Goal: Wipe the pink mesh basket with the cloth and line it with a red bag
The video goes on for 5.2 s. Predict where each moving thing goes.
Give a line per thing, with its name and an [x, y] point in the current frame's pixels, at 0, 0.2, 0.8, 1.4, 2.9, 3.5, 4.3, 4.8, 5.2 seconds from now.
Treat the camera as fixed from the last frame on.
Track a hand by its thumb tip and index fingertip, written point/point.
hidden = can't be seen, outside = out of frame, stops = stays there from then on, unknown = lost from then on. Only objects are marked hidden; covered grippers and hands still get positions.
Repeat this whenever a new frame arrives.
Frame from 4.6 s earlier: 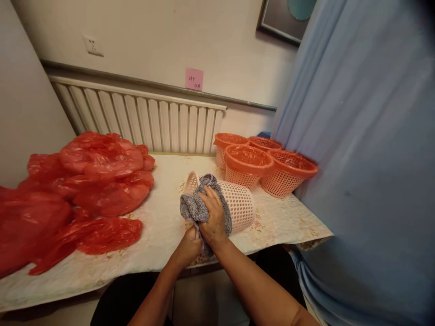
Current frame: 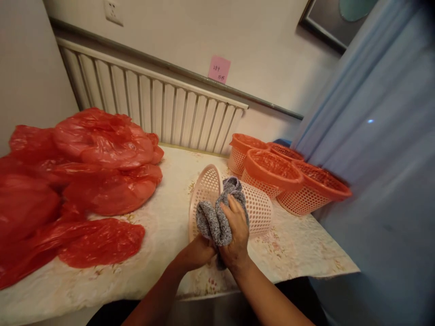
pink mesh basket: [230, 206] [231, 207] [229, 208] [228, 210] hidden [231, 213] [254, 227] [250, 233] [258, 230]
gray speckled cloth: [222, 214] [223, 217] [222, 223] [223, 193] [226, 219] [235, 203] [261, 234] [285, 240] [261, 264]
left hand: [222, 244]/[232, 235] [224, 248]/[232, 235] [221, 246]/[230, 241] [216, 238]/[220, 238] unknown
right hand: [221, 223]/[221, 204] [221, 226]/[222, 209] [222, 231]/[223, 213] [224, 184]/[218, 169] [222, 230]/[224, 209] [231, 201]/[226, 183] [260, 243]/[259, 219] [285, 250]/[287, 232] [246, 288]/[252, 255]

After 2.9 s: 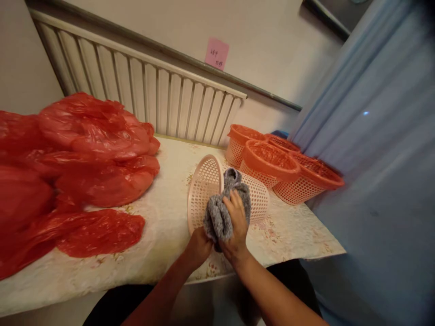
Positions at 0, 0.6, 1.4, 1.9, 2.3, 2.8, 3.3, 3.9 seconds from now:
pink mesh basket: hidden [229, 202] [252, 215] [249, 220] [256, 218] [253, 222] [250, 224] [259, 221]
gray speckled cloth: [226, 207] [234, 192] [259, 220] [281, 226] [261, 247] [260, 223] [266, 208] [260, 246]
right hand: [222, 218]/[224, 198] [230, 190]/[226, 172] [258, 229]/[258, 206] [281, 235]/[283, 219] [246, 269]/[252, 239] [242, 222]/[240, 199] [271, 199]/[262, 191] [244, 264]/[246, 231]

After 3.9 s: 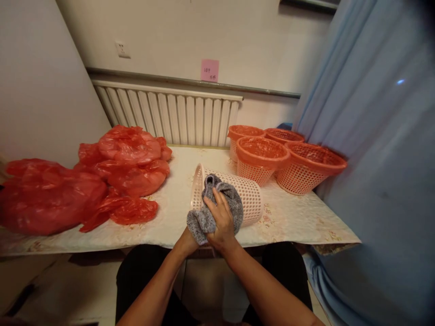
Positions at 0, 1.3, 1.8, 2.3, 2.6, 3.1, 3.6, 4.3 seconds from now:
pink mesh basket: [226, 197] [222, 199] [224, 199] [222, 200] [219, 203] [223, 201] [215, 202] [228, 206]
gray speckled cloth: [215, 209] [234, 211] [215, 202] [219, 207] [247, 202] [221, 218] [227, 231] [262, 259]
left hand: [211, 222]/[213, 210] [213, 220]/[217, 212] [212, 231]/[216, 232] [218, 224]/[221, 214] [215, 227]/[219, 214] [220, 236]/[224, 226] [229, 248]/[235, 235] [203, 196]/[206, 193]
right hand: [203, 220]/[204, 199] [235, 216]/[235, 204] [207, 190]/[205, 178] [219, 195]/[218, 184] [250, 188]/[248, 186] [211, 225]/[209, 205] [225, 216]/[221, 189] [272, 227]/[273, 214]

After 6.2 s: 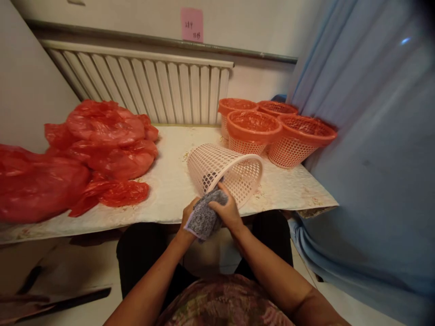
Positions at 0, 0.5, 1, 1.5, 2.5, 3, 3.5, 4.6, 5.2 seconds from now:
pink mesh basket: [224, 176] [225, 177] [217, 178] [218, 179] [218, 179] [219, 178] [217, 180] stops
gray speckled cloth: [205, 213] [222, 208] [209, 214] [213, 214] [218, 208] [218, 210] [213, 210] [225, 178] [220, 167]
left hand: [206, 206]/[204, 212] [206, 197]/[205, 204] [202, 208]/[202, 214] [207, 208]/[206, 213] [204, 203]/[202, 209] [203, 203]/[201, 209] [200, 201]/[199, 206] [200, 205]/[199, 211] [199, 207]/[196, 213]
right hand: [211, 202]/[215, 183] [213, 225]/[210, 212] [203, 221]/[201, 210] [206, 220]/[205, 213] [214, 225]/[210, 216] [214, 225]/[210, 216] [210, 227]/[207, 216] [221, 197]/[212, 184] [223, 175]/[209, 173]

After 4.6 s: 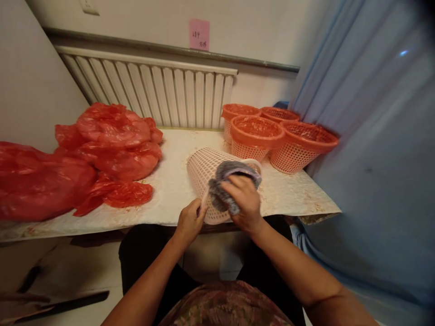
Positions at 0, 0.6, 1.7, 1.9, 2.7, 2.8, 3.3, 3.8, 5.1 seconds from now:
pink mesh basket: [219, 181] [218, 183] [208, 189] [205, 188] [206, 188] [207, 186] [209, 186] [207, 188] [210, 182]
gray speckled cloth: [231, 181] [225, 171] [225, 164] [222, 167] [238, 192] [239, 177] [237, 176] [234, 200] [223, 194]
left hand: [204, 208]/[202, 214] [203, 209]/[200, 216] [190, 199]/[182, 183] [188, 194]/[197, 177] [179, 207]/[178, 192] [183, 205]/[179, 190] [192, 194]/[203, 175] [178, 202]/[181, 186] [200, 192]/[200, 179]
right hand: [226, 200]/[219, 187] [227, 178]/[214, 176] [223, 166]/[217, 158] [220, 175]/[213, 167] [246, 184]/[247, 177] [242, 175]/[240, 167] [240, 174]/[239, 165] [243, 190]/[245, 187] [235, 176]/[235, 173]

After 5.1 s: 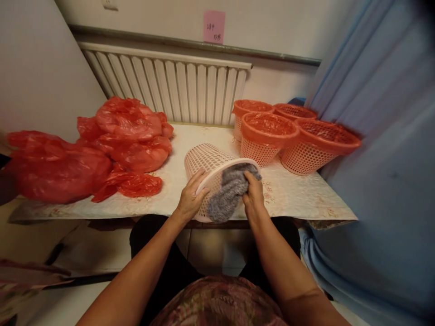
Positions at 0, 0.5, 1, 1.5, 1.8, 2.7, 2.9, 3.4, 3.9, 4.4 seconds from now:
pink mesh basket: [217, 177] [220, 177] [218, 181] [215, 183] [212, 183] [216, 180] [220, 178] [224, 180] [225, 181] [234, 186]
gray speckled cloth: [230, 190] [209, 199] [219, 200] [260, 198] [240, 167] [231, 202] [221, 184] [213, 198] [214, 201] [224, 200]
left hand: [207, 187]/[208, 174] [204, 189]/[204, 176] [190, 198]/[188, 183] [187, 204]/[183, 190] [186, 205]/[184, 190] [194, 211]/[186, 193] [196, 214]/[195, 204] [195, 209]/[196, 208] [200, 216]/[199, 213] [211, 217]/[209, 217]
right hand: [244, 173]/[244, 170] [207, 207]/[203, 202] [225, 207]/[219, 201] [270, 195]/[276, 185] [245, 175]/[245, 165] [239, 185]/[240, 180] [226, 172]/[227, 166] [215, 204]/[208, 201] [207, 206]/[204, 197] [227, 205]/[220, 196]

